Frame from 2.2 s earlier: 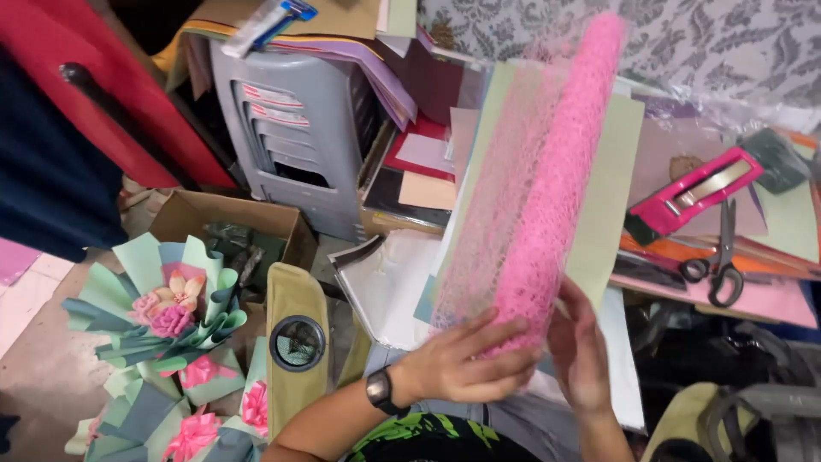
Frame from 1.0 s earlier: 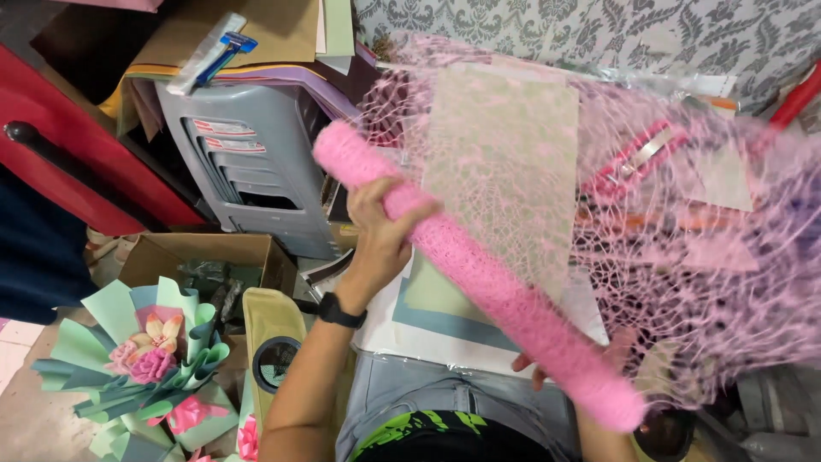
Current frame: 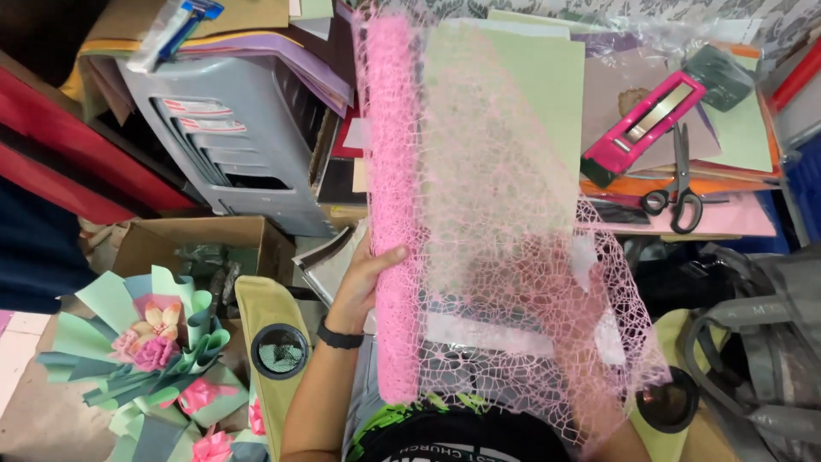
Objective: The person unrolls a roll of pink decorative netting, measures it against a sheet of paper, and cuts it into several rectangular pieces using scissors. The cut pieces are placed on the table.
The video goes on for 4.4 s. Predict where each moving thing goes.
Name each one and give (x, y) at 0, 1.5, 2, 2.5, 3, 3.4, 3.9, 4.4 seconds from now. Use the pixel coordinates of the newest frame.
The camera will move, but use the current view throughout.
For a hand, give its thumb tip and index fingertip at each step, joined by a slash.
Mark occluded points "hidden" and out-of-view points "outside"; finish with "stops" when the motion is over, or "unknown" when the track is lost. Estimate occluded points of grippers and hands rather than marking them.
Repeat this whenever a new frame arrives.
roll of pink netting: (395, 212) (352, 168) (243, 172) (264, 168) (345, 86) (370, 155) (371, 184) (380, 182)
black-handled scissors: (679, 187) (679, 187) (679, 187) (679, 187) (679, 187) (679, 187) (685, 191) (691, 233)
left hand: (414, 247)/(397, 206) (365, 110)/(372, 85) (279, 144)/(270, 107) (279, 102)/(297, 90) (315, 59)/(330, 79) (370, 175)/(380, 162) (364, 191)/(363, 174) (394, 194)/(398, 180)

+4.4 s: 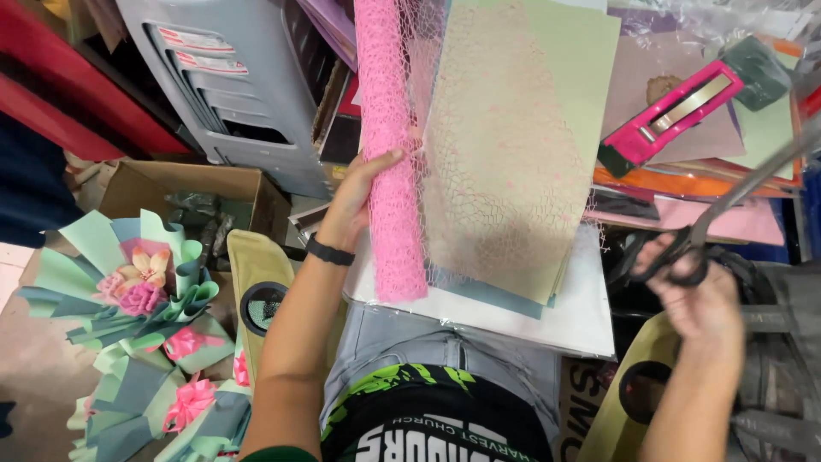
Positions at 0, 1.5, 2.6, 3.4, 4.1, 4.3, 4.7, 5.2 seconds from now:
roll of pink netting: (390, 141) (441, 126) (434, 154) (431, 161) (433, 170) (436, 177) (438, 176) (426, 176)
black-handled scissors: (703, 228) (495, 324) (476, 299) (470, 237) (479, 203) (488, 177) (492, 142) (489, 98)
left hand: (404, 156)/(409, 141) (464, 142)/(443, 115) (461, 195)/(427, 164) (455, 226)/(415, 183) (456, 237)/(413, 191) (458, 241)/(416, 195) (460, 245)/(418, 198) (449, 240)/(406, 193)
right hand: (669, 265)/(661, 246) (494, 368)/(489, 367) (467, 329)/(463, 333) (466, 265)/(448, 257) (459, 221)/(473, 253) (472, 197)/(470, 219) (471, 161)/(481, 188) (478, 104)/(472, 142)

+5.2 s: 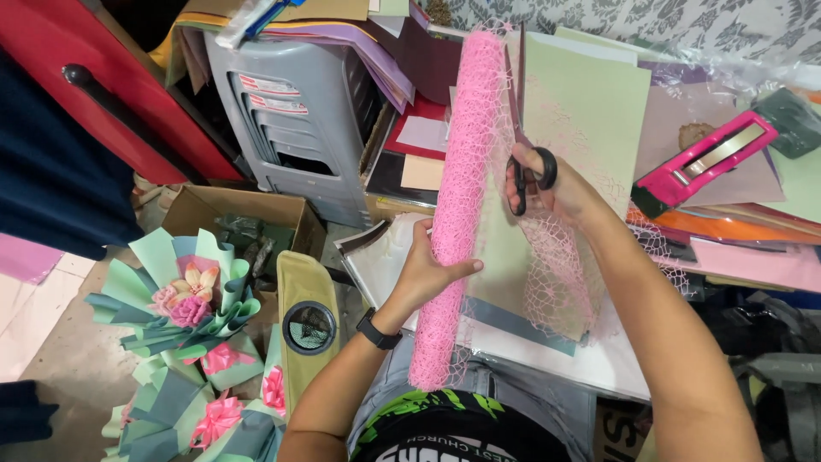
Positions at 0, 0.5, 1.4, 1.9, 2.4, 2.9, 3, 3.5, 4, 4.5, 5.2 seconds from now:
roll of pink netting: (459, 208) (442, 170) (426, 176) (444, 176) (483, 214) (476, 188) (475, 202) (455, 222) (462, 237) (445, 207) (432, 197)
black-handled scissors: (521, 139) (503, 159) (487, 102) (513, 142) (563, 162) (623, 162) (647, 148) (808, 96) outside (724, 307) (638, 406)
left hand: (479, 268)/(439, 223) (461, 247)/(415, 202) (451, 255)/(405, 209) (466, 264)/(421, 199) (476, 250)/(496, 204) (495, 248)/(458, 176) (462, 245)/(459, 177) (444, 252)/(478, 211) (457, 243)/(457, 207) (454, 214)/(442, 183) (446, 200)/(417, 177)
right hand: (510, 144)/(503, 178) (499, 167)/(486, 200) (465, 115)/(476, 137) (462, 198)/(484, 176) (523, 231)/(539, 206) (546, 214)/(570, 196) (568, 208)/(594, 181) (727, 134)/(766, 119) (778, 92)/outside (767, 379)/(689, 370) outside/(626, 455)

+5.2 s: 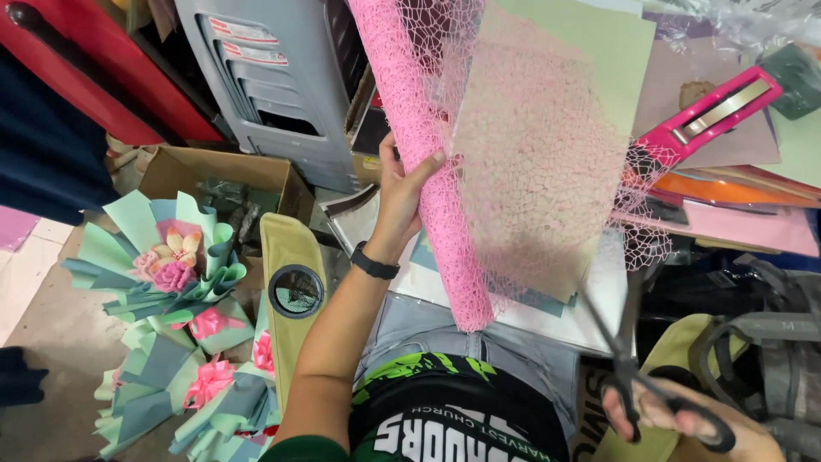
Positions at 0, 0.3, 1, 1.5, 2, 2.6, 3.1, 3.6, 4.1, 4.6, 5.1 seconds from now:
roll of pink netting: (423, 154) (430, 158) (438, 152) (443, 156) (445, 161) (447, 143) (448, 147) (443, 148) (449, 147) (453, 151) (459, 157)
black-handled scissors: (623, 363) (579, 391) (530, 342) (525, 326) (524, 321) (510, 278) (507, 256) (506, 243) (504, 194) (508, 162) (513, 113)
left hand: (439, 157)/(408, 133) (444, 151)/(411, 130) (455, 148)/(416, 127) (468, 162)/(422, 133) (475, 169)/(424, 137) (474, 173)/(430, 148) (480, 180)/(423, 150) (475, 181)/(416, 152) (483, 185)/(425, 150) (485, 187)/(428, 153) (491, 188)/(433, 153)
right hand: (687, 420)/(609, 409) (607, 431)/(574, 412) (526, 398)/(530, 386) (513, 372)/(522, 367) (509, 352)/(528, 354) (491, 321)/(507, 314) (487, 302)/(493, 285) (486, 278)/(501, 280) (486, 233)/(496, 233) (488, 193)/(496, 207) (490, 145)/(502, 155)

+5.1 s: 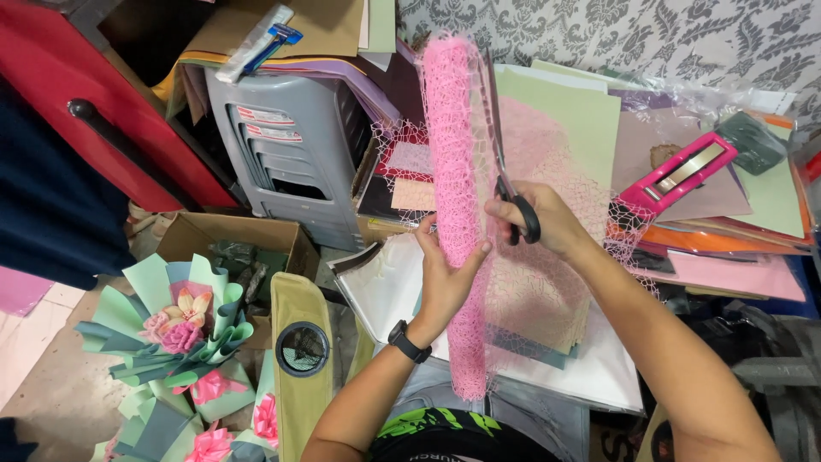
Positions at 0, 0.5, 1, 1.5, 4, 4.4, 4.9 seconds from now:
roll of pink netting: (458, 216) (465, 211) (453, 208) (338, 185) (672, 121) stops
black-handled scissors: (503, 177) (529, 137) (585, 92) (753, 213) (718, 222) stops
cut piece of pink netting: hidden hidden (543, 183) (521, 220) (647, 275) (620, 353) (544, 295)
left hand: (488, 243)/(434, 212) (494, 247)/(441, 213) (481, 242)/(428, 211) (383, 244)/(338, 206) (495, 239)/(479, 188) (464, 326)/(471, 267) (444, 202)/(449, 183)
right hand: (485, 205)/(496, 213) (508, 167)/(517, 176) (550, 122)/(567, 130) (739, 239)/(738, 212) outside outside/(742, 322) (681, 252)/(745, 198)

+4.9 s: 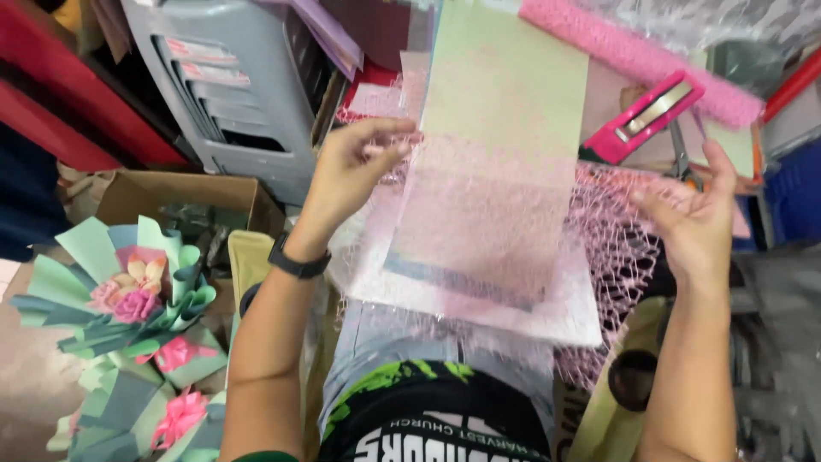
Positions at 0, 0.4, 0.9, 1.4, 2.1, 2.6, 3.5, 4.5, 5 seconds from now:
black-handled scissors: (684, 164) (684, 164) (684, 164) (684, 164) (684, 164) (684, 164) (675, 165) (522, 280) (512, 270)
cut piece of pink netting: (513, 244) (501, 124) (478, 223) (481, 215) (480, 215) (474, 227) (394, 124) (434, 123) (434, 119)
left hand: (409, 149)/(414, 127) (380, 201)/(374, 183) (391, 235)/(382, 202) (386, 218)/(383, 177) (384, 200)/(369, 164) (378, 226)/(360, 212) (356, 163)/(352, 141) (455, 177)/(452, 195) (454, 182)/(446, 199)
right hand: (644, 198)/(707, 141) (661, 219)/(686, 207) (548, 279)/(558, 248) (547, 263)/(562, 229) (542, 254)/(554, 228) (544, 253)/(553, 228) (661, 185)/(683, 194) (568, 349)/(499, 353) (556, 316)/(492, 337)

